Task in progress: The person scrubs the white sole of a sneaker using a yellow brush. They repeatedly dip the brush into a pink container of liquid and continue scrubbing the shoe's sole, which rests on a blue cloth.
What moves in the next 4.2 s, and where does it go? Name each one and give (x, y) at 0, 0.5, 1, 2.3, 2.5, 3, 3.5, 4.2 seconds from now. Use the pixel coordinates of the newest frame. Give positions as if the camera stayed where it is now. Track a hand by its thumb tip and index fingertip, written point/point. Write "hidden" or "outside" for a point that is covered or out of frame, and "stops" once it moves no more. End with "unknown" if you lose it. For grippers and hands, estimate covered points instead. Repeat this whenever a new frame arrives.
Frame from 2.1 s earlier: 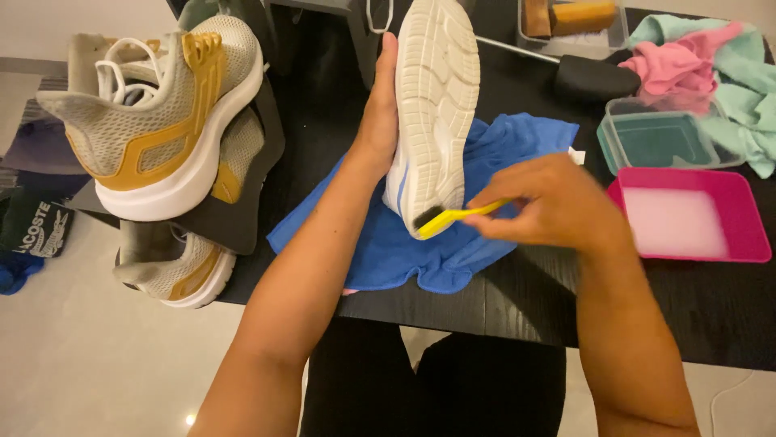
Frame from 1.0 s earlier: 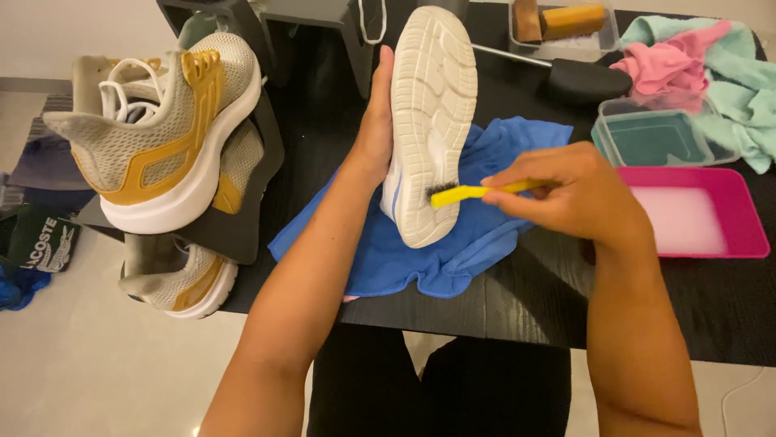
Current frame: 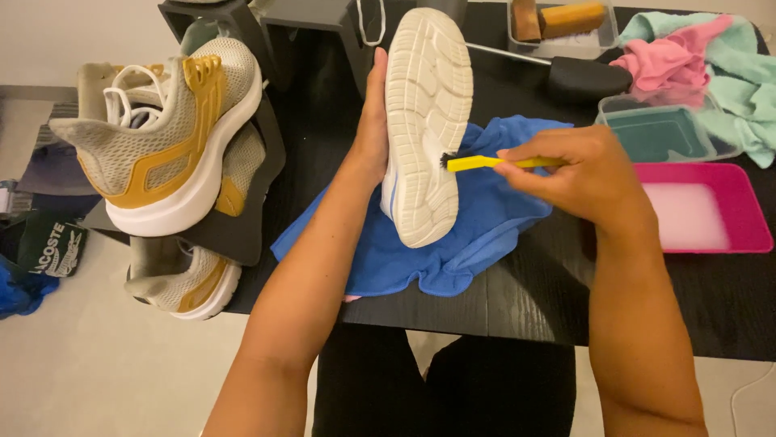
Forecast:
white sneaker: (427, 127) (428, 127) (430, 128) (438, 133) (447, 135) (451, 135) (431, 132) (441, 134)
yellow brush: (501, 161) (466, 190) (460, 209) (502, 162) (483, 166) (487, 163) (507, 146) (524, 140)
left hand: (379, 57)/(432, 52) (382, 58)/(441, 58) (385, 57)/(443, 61) (396, 60)/(453, 62) (413, 61)/(445, 112) (417, 61)/(455, 117) (388, 55)/(445, 56) (404, 59)/(460, 76)
right hand: (501, 169)/(507, 163) (464, 198)/(466, 193) (461, 216)/(455, 207) (502, 165)/(507, 160) (486, 169)/(484, 160) (489, 169)/(486, 151) (508, 153)/(503, 143) (528, 145)/(523, 131)

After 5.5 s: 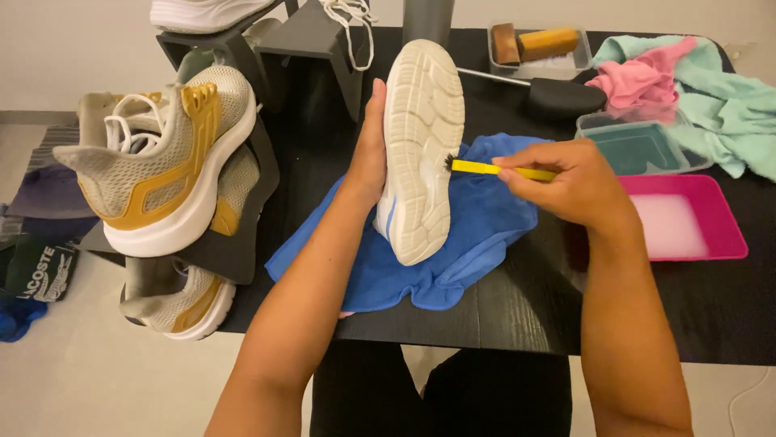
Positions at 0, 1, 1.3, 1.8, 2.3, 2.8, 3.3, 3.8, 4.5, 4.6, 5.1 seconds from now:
white sneaker: (421, 152) (424, 150) (426, 150) (433, 153) (413, 142) (447, 154) (429, 153) (457, 160) (438, 161) (449, 161) (446, 165)
yellow brush: (501, 170) (528, 148) (477, 148) (460, 132) (508, 125) (507, 131) (520, 135) (517, 115) (546, 109) (550, 99) (537, 107)
left hand: (393, 76)/(443, 83) (376, 86)/(432, 78) (374, 101)/(437, 104) (385, 109)/(421, 132) (361, 87)/(429, 104) (415, 113)/(449, 121) (381, 90)/(449, 115) (429, 113)/(460, 126) (396, 112)/(447, 132) (411, 116)/(459, 118) (408, 122)/(454, 122)
right hand: (504, 175)/(497, 165) (528, 153)/(525, 140) (481, 154)/(479, 145) (461, 135)/(452, 124) (505, 125)/(503, 115) (510, 131)/(512, 123) (522, 137)/(517, 127) (519, 118)/(528, 97) (545, 111)/(550, 99) (547, 109)/(554, 88) (539, 109)/(536, 96)

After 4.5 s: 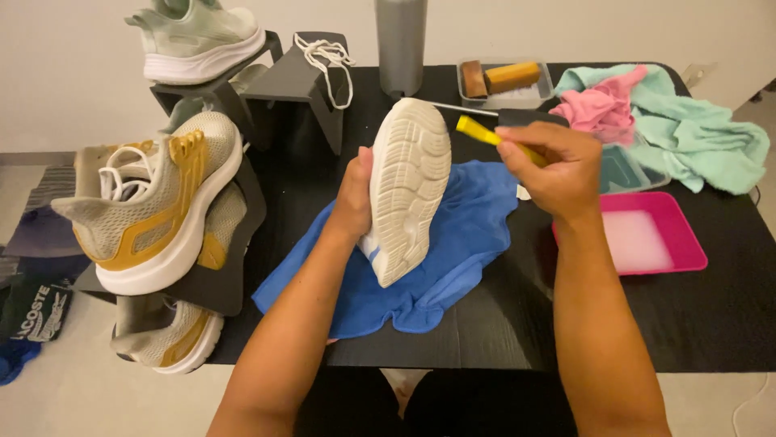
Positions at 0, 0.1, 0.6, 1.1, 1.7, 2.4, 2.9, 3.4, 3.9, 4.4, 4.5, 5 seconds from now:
white sneaker: (406, 191) (416, 191) (415, 193) (425, 198) (379, 176) (378, 171) stops
yellow brush: (500, 141) (501, 132) (489, 140) (497, 141) (456, 170) (443, 176) (435, 195) (436, 204) (433, 183) (437, 211) (438, 217) (427, 193)
left hand: (364, 149)/(414, 163) (377, 153)/(424, 151) (376, 157)/(421, 153) (388, 163)/(430, 167) (326, 139)/(394, 138) (330, 138)/(385, 134) (328, 130)/(382, 139) (326, 128)/(382, 135) (326, 123)/(380, 126) (326, 127)/(378, 122) (328, 127)/(379, 122) (322, 127)/(373, 116)
right hand: (499, 142)/(502, 131) (499, 141)/(503, 123) (491, 141)/(487, 131) (501, 143)/(498, 129) (451, 177)/(450, 171) (444, 184)/(438, 175) (435, 207)/(427, 196) (440, 215)/(427, 202) (434, 188)/(426, 180) (441, 219)/(432, 216) (443, 225)/(436, 222) (426, 204)/(417, 189)

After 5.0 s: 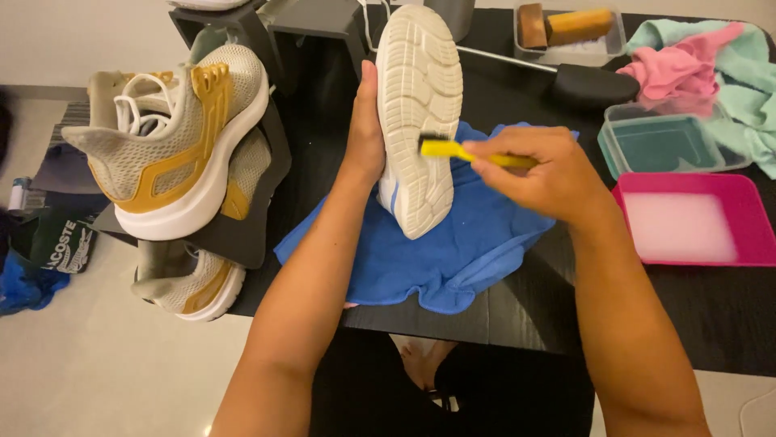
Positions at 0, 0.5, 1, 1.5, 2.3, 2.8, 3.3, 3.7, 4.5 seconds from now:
yellow brush: (477, 154) (490, 136) (480, 175) (475, 160) (478, 177) (475, 186) (476, 187) (474, 170) (476, 182)
left hand: (365, 66)/(423, 58) (371, 65)/(431, 77) (368, 63)/(427, 64) (367, 66)/(427, 69) (364, 61)/(422, 71) (363, 64)/(423, 65) (363, 65)/(420, 65) (368, 67)/(427, 71) (368, 66)/(429, 81)
right hand: (474, 167)/(466, 149) (489, 145)/(481, 123) (484, 188)/(467, 175) (474, 170)/(460, 155) (478, 188)/(471, 174) (479, 198)/(466, 182) (482, 198)/(469, 179) (479, 178)/(471, 160) (479, 195)/(471, 184)

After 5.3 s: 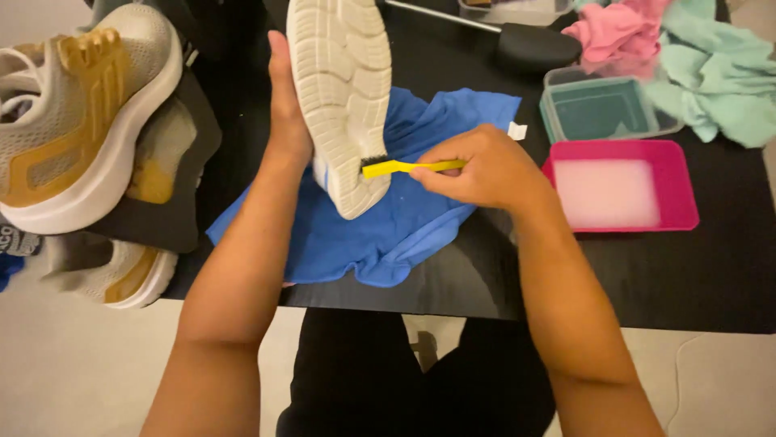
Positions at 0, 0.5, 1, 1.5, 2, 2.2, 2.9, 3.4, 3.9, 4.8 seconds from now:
yellow brush: (412, 166) (405, 138) (416, 161) (435, 146) (439, 131) (446, 121) (622, 107) (662, 178) (659, 189) (658, 217)
left hand: (273, 39)/(335, 48) (281, 39)/(349, 70) (276, 39)/(347, 74) (271, 46)/(319, 98) (280, 45)/(335, 25) (276, 45)/(352, 30) (287, 12)/(370, 12) (295, 45)/(385, 53) (300, 52)/(388, 60) (303, 52)/(383, 49)
right hand: (418, 174)/(417, 176) (410, 146)/(408, 140) (419, 169)/(414, 162) (441, 152)/(432, 143) (445, 135)/(442, 120) (451, 126)/(451, 111) (635, 120)/(636, 109) (670, 187)/(665, 182) (668, 212)/(667, 190) (648, 250)/(665, 217)

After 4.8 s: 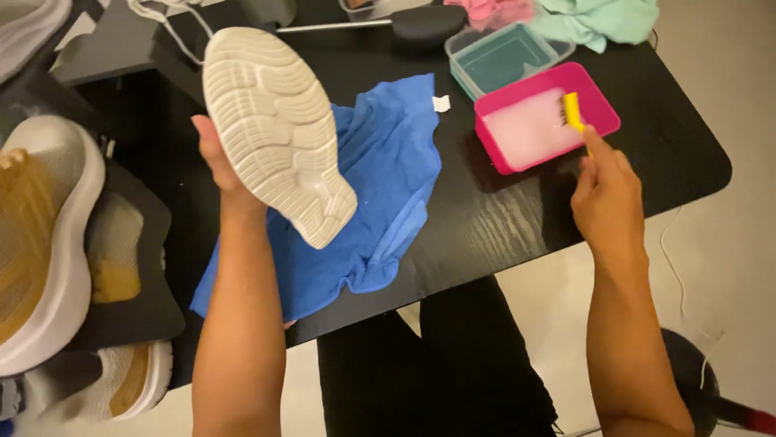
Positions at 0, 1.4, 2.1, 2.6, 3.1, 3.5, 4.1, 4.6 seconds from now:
yellow brush: (583, 132) (344, 155) (362, 167) (359, 180) (360, 201) (360, 203) (363, 217) (364, 223)
left hand: (213, 104)/(288, 75) (191, 111)/(263, 96) (191, 106)/(259, 76) (194, 102)/(262, 77) (194, 101)/(259, 72) stops
right hand: (587, 163)/(588, 130) (346, 164)/(357, 169) (371, 177)/(371, 175) (370, 192)/(368, 188) (374, 211)/(364, 207) (374, 214)/(361, 211) (376, 218)/(357, 219) (382, 234)/(353, 230)

